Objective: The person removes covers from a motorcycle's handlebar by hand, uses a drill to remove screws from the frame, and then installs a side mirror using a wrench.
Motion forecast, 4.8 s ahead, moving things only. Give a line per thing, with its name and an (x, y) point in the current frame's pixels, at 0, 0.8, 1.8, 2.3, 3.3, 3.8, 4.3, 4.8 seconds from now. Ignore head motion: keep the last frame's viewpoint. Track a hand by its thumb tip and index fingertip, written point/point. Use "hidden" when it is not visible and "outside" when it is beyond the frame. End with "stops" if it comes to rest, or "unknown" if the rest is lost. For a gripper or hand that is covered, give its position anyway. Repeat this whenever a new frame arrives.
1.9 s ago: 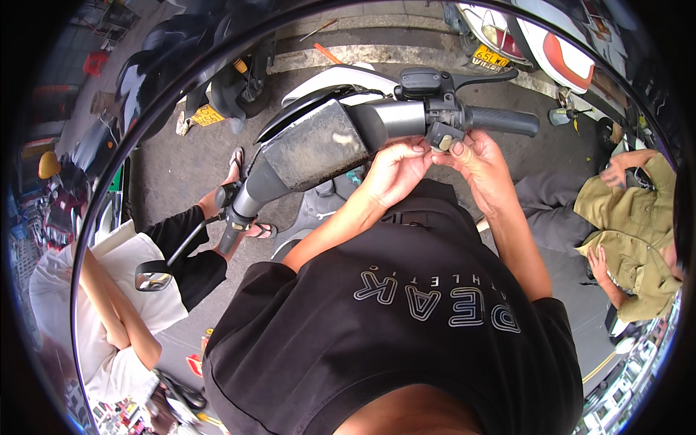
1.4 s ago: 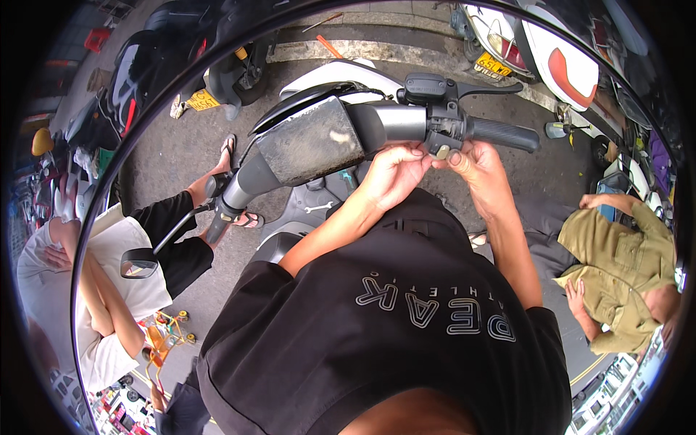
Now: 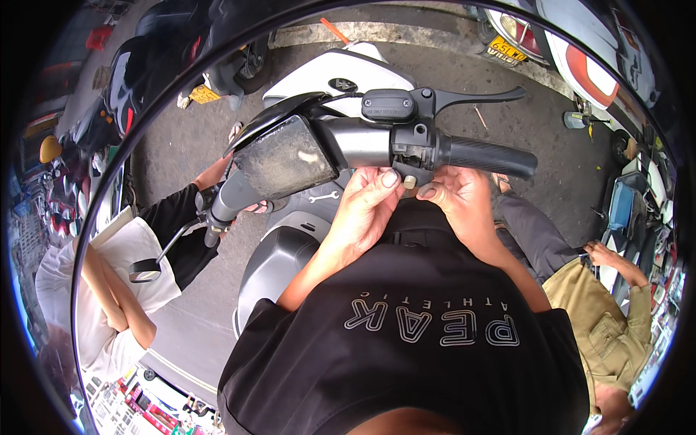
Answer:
black handlebar switch housing: (411, 175) (409, 164) (409, 156) (414, 157) (419, 157) (421, 166) (422, 162) (420, 152)
left hand: (391, 176)/(396, 171) (387, 173)/(411, 159) (378, 154)/(402, 133) (388, 156)/(412, 137) (389, 165)/(429, 143) (394, 173)/(433, 158) (395, 167)/(432, 151) (405, 163)/(422, 147)
right hand: (416, 191)/(421, 167) (421, 182)/(421, 161) (435, 163)/(427, 126) (428, 175)/(422, 125) (431, 183)/(426, 123) (430, 188)/(429, 125) (427, 190)/(430, 129) (430, 179)/(437, 123)

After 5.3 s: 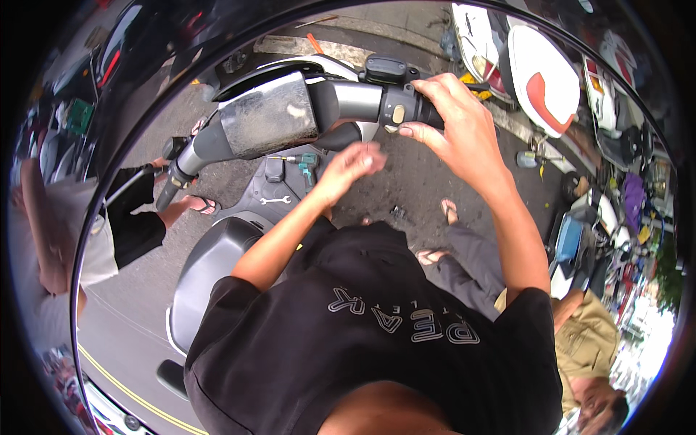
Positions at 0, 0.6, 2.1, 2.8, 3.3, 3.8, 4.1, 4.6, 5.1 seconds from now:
black handlebar switch housing: (400, 110) (391, 111) (383, 65) (376, 72) (381, 70) (385, 77) (385, 75) (368, 74) (357, 72)
left hand: (371, 164)/(376, 152) (365, 224)/(366, 221) (363, 79)/(397, 29) (358, 86)/(397, 26) (360, 81)/(406, 35) (366, 82)/(415, 55) (369, 88)/(413, 49) (339, 75)/(356, 24) (338, 74)/(354, 26)
right hand: (407, 131)/(419, 88) (407, 120)/(403, 88) (381, 87)/(390, 68) (376, 86)/(383, 71) (378, 87)/(383, 67) (384, 91)/(384, 72) (381, 89)/(378, 67) (351, 108)/(354, 82) (344, 116)/(343, 84)

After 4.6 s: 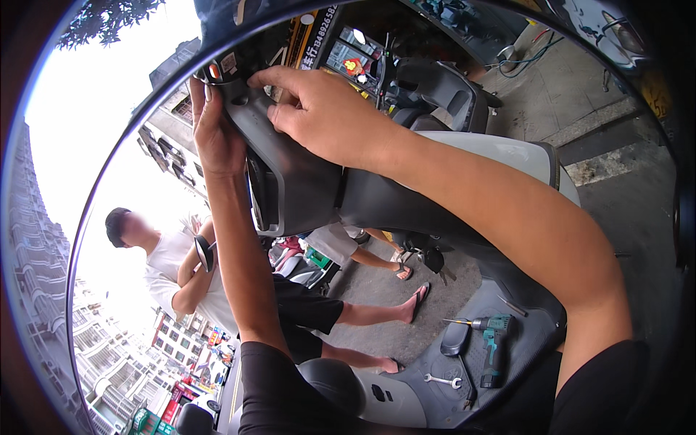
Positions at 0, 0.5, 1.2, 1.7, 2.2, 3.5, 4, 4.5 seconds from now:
black handlebar switch housing: (223, 69) (232, 76) (235, 80) (232, 61) (233, 58) hidden hidden hidden
teal cordless drill: (494, 338) (494, 338) (494, 338) (494, 338) (494, 338) (494, 338) (487, 332) (404, 373)
left hand: (216, 88)/(206, 61) (214, 87)/(206, 62) (217, 80)/(213, 53) (223, 76)/(216, 52) (234, 76)/(223, 45) (431, 322)/(426, 309) (494, 360)/(473, 332) (408, 373)/(420, 360)
right hand: (279, 109)/(263, 84) (267, 120)/(251, 93) (245, 116)/(245, 88) (278, 102)/(275, 84) (256, 64)/(281, 54) unknown

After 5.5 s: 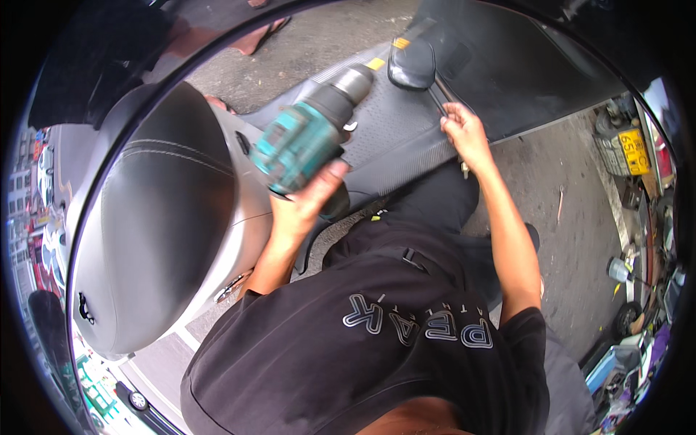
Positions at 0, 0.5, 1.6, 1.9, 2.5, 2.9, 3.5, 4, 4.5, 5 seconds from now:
teal cordless drill: (308, 144) (375, 162) (296, 143) (308, 143) (304, 141) (295, 144) (314, 134) (306, 143) (374, 122) (387, 126)
black side mirror with stem: (412, 65) (372, 83) (372, 83) (372, 83) (372, 83) (372, 83) (372, 83) (428, 108) (593, 239) (577, 275)
short silver open-end wrench: (346, 140) (346, 140) (346, 140) (346, 140) (357, 135) hidden hidden hidden hidden (529, 243)
thin metal screwdriver bit: (437, 101) hidden (373, 115) (295, 136) (310, 121) (319, 113) (435, 178) (495, 222) stops
left hand: (338, 168)/(327, 136) (382, 199)/(376, 139) (329, 152)/(311, 115) (333, 153)/(316, 115) (333, 155)/(318, 119) (326, 157)/(310, 115) (341, 144)/(324, 112) (334, 157)/(316, 129) (366, 146)/(365, 102) (448, 155)/(459, 121)
right hand: (440, 120)/(438, 109) (439, 105)/(435, 98) (409, 141)/(412, 122) (323, 136)/(327, 134) (318, 152)/(321, 147) (354, 130)/(353, 122) (519, 188)/(528, 176) (443, 161)/(437, 158) (565, 240)/(562, 232) (564, 270)/(562, 264)

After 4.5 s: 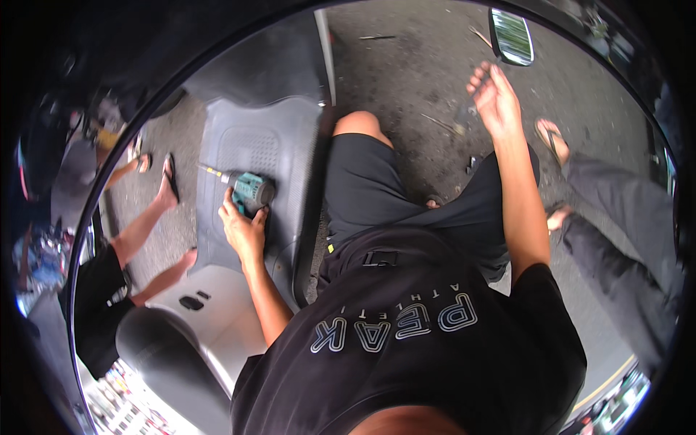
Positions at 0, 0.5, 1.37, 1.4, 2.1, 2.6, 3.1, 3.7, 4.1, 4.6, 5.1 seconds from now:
black side mirror with stem: (511, 37) (542, 88) (486, 120) (478, 130) hidden hidden hidden hidden hidden hidden hidden
left hand: (264, 210)/(229, 190) (305, 153)/(279, 124) (308, 147)/(286, 124) (307, 148)/(285, 123) unknown
right hand: (494, 69)/(483, 66) (531, 93)/(523, 91) (437, 147)/(431, 156) (427, 157)/(422, 166) unknown

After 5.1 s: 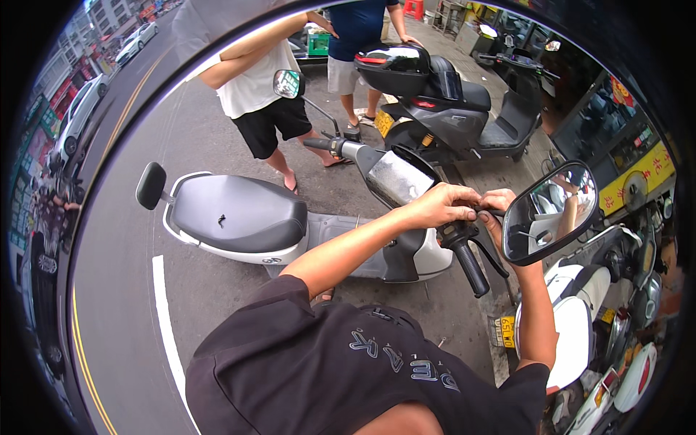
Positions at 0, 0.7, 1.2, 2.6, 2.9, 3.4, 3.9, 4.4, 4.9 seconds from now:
black side mirror with stem: (549, 212) (472, 98) (453, 167) (472, 100) (503, 208) (581, 222) (459, 101) (570, 187) (531, 129)
left hand: (475, 217)/(479, 207) (476, 219)/(471, 207) (451, 212)/(449, 205) (490, 222)/(478, 202) (470, 214)/(470, 202) (478, 230)/(478, 212) (481, 236)/(479, 219) (466, 227)/(461, 217) (474, 222)/(467, 214)
right hand: (480, 215)/(485, 205) (465, 169)/(465, 173) (469, 211)/(474, 197) (477, 143)/(469, 151) (480, 215)/(472, 206) (514, 217)/(507, 218) (471, 160)/(469, 174) (538, 199)/(527, 208) (510, 159)/(506, 170)

